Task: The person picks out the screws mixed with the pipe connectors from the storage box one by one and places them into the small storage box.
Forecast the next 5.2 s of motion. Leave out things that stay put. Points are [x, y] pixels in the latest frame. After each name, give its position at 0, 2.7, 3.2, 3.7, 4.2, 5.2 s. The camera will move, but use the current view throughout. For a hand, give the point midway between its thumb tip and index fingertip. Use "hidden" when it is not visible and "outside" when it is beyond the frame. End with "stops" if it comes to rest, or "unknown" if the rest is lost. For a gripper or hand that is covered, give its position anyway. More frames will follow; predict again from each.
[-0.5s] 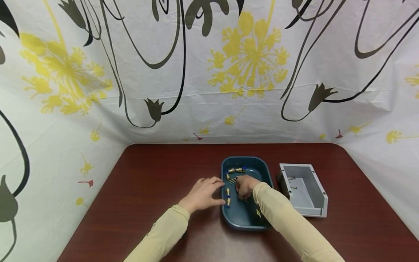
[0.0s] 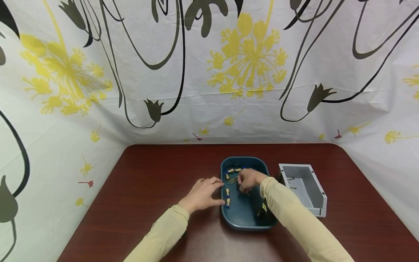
thin metal screw: [247, 193] hidden [294, 193] stops
right hand: [246, 188] [300, 172] [294, 170] [273, 167] [253, 170] [237, 177]

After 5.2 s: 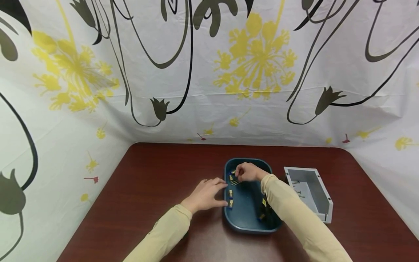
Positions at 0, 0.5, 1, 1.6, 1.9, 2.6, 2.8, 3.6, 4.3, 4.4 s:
thin metal screw: [234, 182] [234, 182] [235, 182] [236, 183] [236, 184] [242, 177] [247, 174] [267, 169] [288, 169] [293, 171]
right hand: [242, 178] [240, 179] [241, 183] [241, 186] [242, 186] [249, 176] [252, 174] [273, 170] [294, 170] [298, 171]

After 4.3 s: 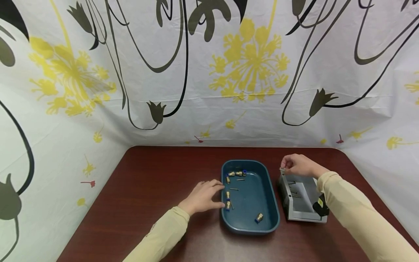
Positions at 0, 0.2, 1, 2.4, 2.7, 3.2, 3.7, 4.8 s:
thin metal screw: [283, 170] [288, 171] hidden hidden hidden [298, 204] stops
right hand: [289, 170] [293, 171] [302, 177] [242, 182] [238, 192] [236, 200] [236, 201] [238, 199]

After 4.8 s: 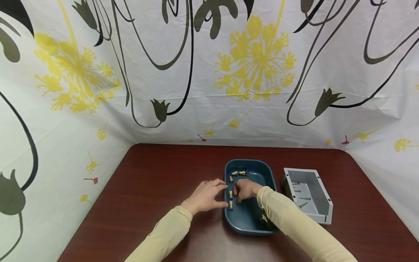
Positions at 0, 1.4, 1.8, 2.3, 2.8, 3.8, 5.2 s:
thin metal screw: [237, 199] [244, 182] [255, 176] [272, 174] [289, 173] hidden hidden
right hand: [241, 199] [250, 181] [261, 176] [278, 173] [294, 172] [306, 174] [250, 174]

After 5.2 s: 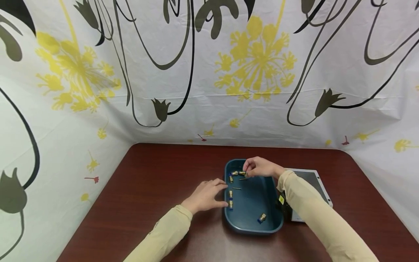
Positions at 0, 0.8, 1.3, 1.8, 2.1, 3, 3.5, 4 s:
thin metal screw: [238, 188] [238, 188] [238, 188] [237, 188] [237, 189] [236, 188] [236, 187] [242, 181]
right hand: [250, 174] [241, 183] [242, 185] [240, 188] [240, 189] [239, 189] [241, 187] [247, 181]

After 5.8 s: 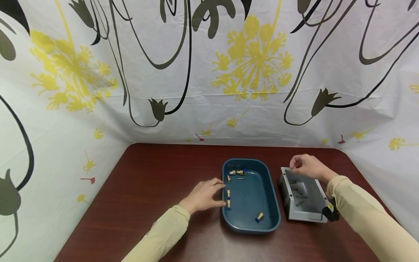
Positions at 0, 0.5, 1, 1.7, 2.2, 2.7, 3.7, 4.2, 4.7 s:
thin metal screw: [291, 170] [296, 174] hidden hidden hidden hidden hidden hidden [295, 184]
right hand: [295, 170] [300, 174] [297, 172] [281, 165] [263, 163] [247, 168] [242, 176] [243, 178] [244, 182]

